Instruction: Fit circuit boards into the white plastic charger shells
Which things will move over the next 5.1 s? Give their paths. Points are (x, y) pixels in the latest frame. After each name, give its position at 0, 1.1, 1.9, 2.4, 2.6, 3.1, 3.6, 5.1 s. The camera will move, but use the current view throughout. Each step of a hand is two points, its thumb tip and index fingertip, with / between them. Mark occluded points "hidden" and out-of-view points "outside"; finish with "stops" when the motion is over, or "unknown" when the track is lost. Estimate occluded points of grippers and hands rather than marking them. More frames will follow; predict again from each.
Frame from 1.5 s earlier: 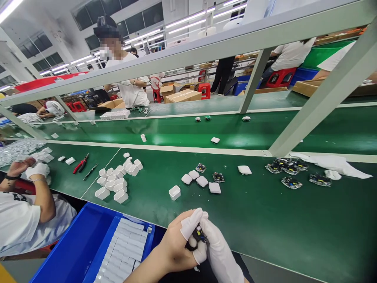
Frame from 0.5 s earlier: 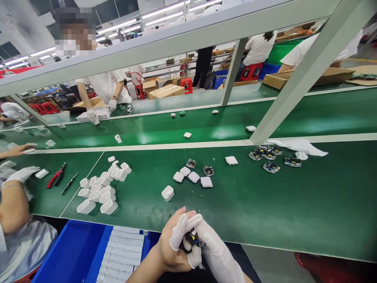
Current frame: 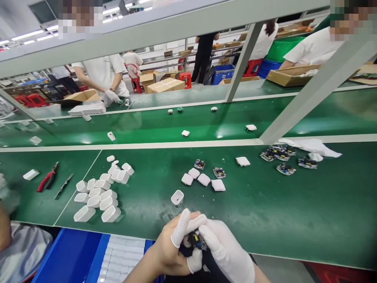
circuit board with white pad: (197, 240) (193, 223) (214, 222) (211, 224) (210, 226) (213, 231) (215, 237) hidden
left hand: (194, 250)/(187, 212) (186, 235)/(194, 213) (210, 228)/(212, 209) (208, 229)/(213, 216) (204, 229)/(208, 216) (207, 235)/(212, 220) (215, 241)/(210, 217) (191, 235)/(182, 213)
right hand: (195, 222)/(188, 238) (194, 218)/(184, 212) (216, 208)/(206, 212) (215, 221)/(203, 210) (214, 219)/(201, 212) (215, 221)/(201, 218) (217, 223)/(203, 230) unknown

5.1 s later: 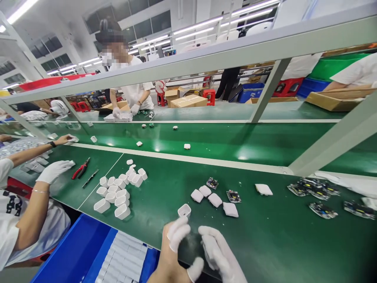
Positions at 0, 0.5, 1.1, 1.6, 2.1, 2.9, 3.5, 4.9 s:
circuit board with white pad: hidden (205, 226) (200, 228) (198, 229) (200, 234) (200, 234) (202, 236) hidden
white plastic charger shell: (184, 211) (193, 221) (197, 229) (195, 231) (196, 235) (197, 235) (199, 239) (228, 276)
left hand: (192, 252)/(187, 225) (190, 232)/(194, 211) (195, 239)/(199, 219) (195, 238)/(197, 220) (196, 244)/(199, 223) (196, 245)/(200, 224) (200, 244)/(201, 225) outside/(226, 260)

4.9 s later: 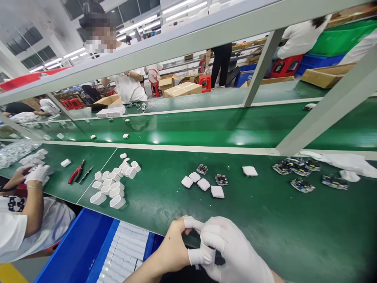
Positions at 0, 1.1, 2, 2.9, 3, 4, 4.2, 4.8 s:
white plastic charger shell: (206, 246) (209, 256) (202, 242) (197, 143) (196, 138) (129, 135) stops
circuit board with white pad: (272, 144) (272, 144) (272, 144) (272, 144) (272, 144) (194, 197) (198, 212) (204, 222)
left hand: (217, 262)/(207, 234) (216, 256)/(208, 226) (205, 239)/(196, 222) (145, 178)/(143, 172) (141, 173)/(142, 170) (193, 207)/(183, 183) (202, 220)/(193, 196) (208, 233)/(201, 213)
right hand: (207, 244)/(209, 255) (214, 231)/(210, 247) (205, 234)/(190, 223) unknown

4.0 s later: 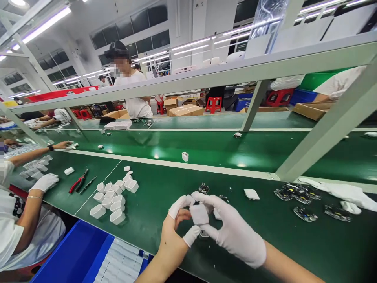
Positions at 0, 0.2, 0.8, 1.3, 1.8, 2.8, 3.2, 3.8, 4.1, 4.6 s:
circuit board with white pad: (199, 215) (203, 228) (208, 240) (217, 264) (209, 250) (216, 236) (207, 236) (204, 235) (205, 238) (208, 240)
white plastic charger shell: (204, 233) (204, 233) (204, 233) (204, 233) (204, 233) (205, 234) (204, 236) (202, 236) (202, 239) (205, 241)
left hand: (197, 227)/(187, 201) (205, 242)/(196, 216) (211, 257)/(204, 235) (215, 281)/(209, 247) (214, 265)/(210, 248) (205, 246)/(203, 235) (206, 250)/(203, 234) (204, 249)/(202, 237) (204, 250)/(202, 236) (208, 255)/(204, 236)
right hand: (200, 218)/(195, 195) (206, 234)/(204, 202) (211, 249)/(206, 230) (217, 268)/(217, 244) (217, 263)/(210, 237) (214, 238)/(213, 220) (214, 242)/(206, 224) (210, 241)/(199, 224) (208, 242)/(199, 226) (212, 245)/(206, 229)

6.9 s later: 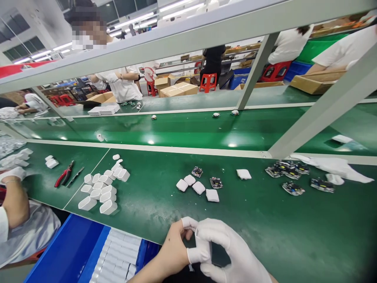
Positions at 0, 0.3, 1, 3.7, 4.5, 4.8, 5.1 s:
white plastic charger shell: (203, 244) (206, 256) (210, 261) (196, 139) (169, 137) stops
circuit board with white pad: (342, 139) (342, 139) (342, 139) (342, 139) (342, 139) (225, 134) (188, 147)
white plastic charger shell: (108, 208) (108, 208) (108, 208) (116, 199) (113, 203) (119, 205) (178, 212)
left hand: (211, 256)/(201, 236) (219, 279)/(204, 249) (225, 273)/(203, 251) (120, 205)/(124, 197) (122, 207)/(128, 197) (127, 209)/(139, 199) (190, 234)/(201, 239)
right hand: (206, 257)/(201, 240) (209, 256)/(210, 265) (211, 260)/(218, 272) (203, 136)/(205, 134) (199, 137)/(201, 134) (227, 136)/(229, 134) (205, 151)/(204, 148)

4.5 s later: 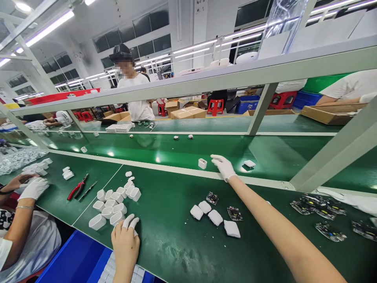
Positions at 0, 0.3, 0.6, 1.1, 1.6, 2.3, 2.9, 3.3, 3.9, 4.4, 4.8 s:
circuit board with white pad: (249, 164) (246, 165) (231, 184) (230, 257) (232, 268) (220, 265) (213, 258) stops
white plastic charger shell: (122, 225) (129, 228) (193, 246) (197, 247) (201, 247) (204, 248) (209, 257) (207, 258) stops
left hand: (130, 231)/(137, 219) (136, 235)/(149, 224) (209, 279)/outside (217, 266)/(206, 261) (216, 274)/(202, 234) (197, 259)/(203, 235) (209, 269)/(212, 247) (211, 271)/(212, 250) (210, 271)/(212, 249) (210, 272)/(212, 251) (212, 273)/(212, 254)
right hand: (211, 161)/(213, 158) (241, 162)/(243, 161) (220, 177)/(218, 173) (226, 252)/(224, 216) (234, 266)/(220, 239) (217, 261)/(212, 245) (216, 263)/(206, 240) (214, 263)/(203, 241) (215, 262)/(206, 239) (216, 265)/(204, 242) (214, 265)/(203, 242)

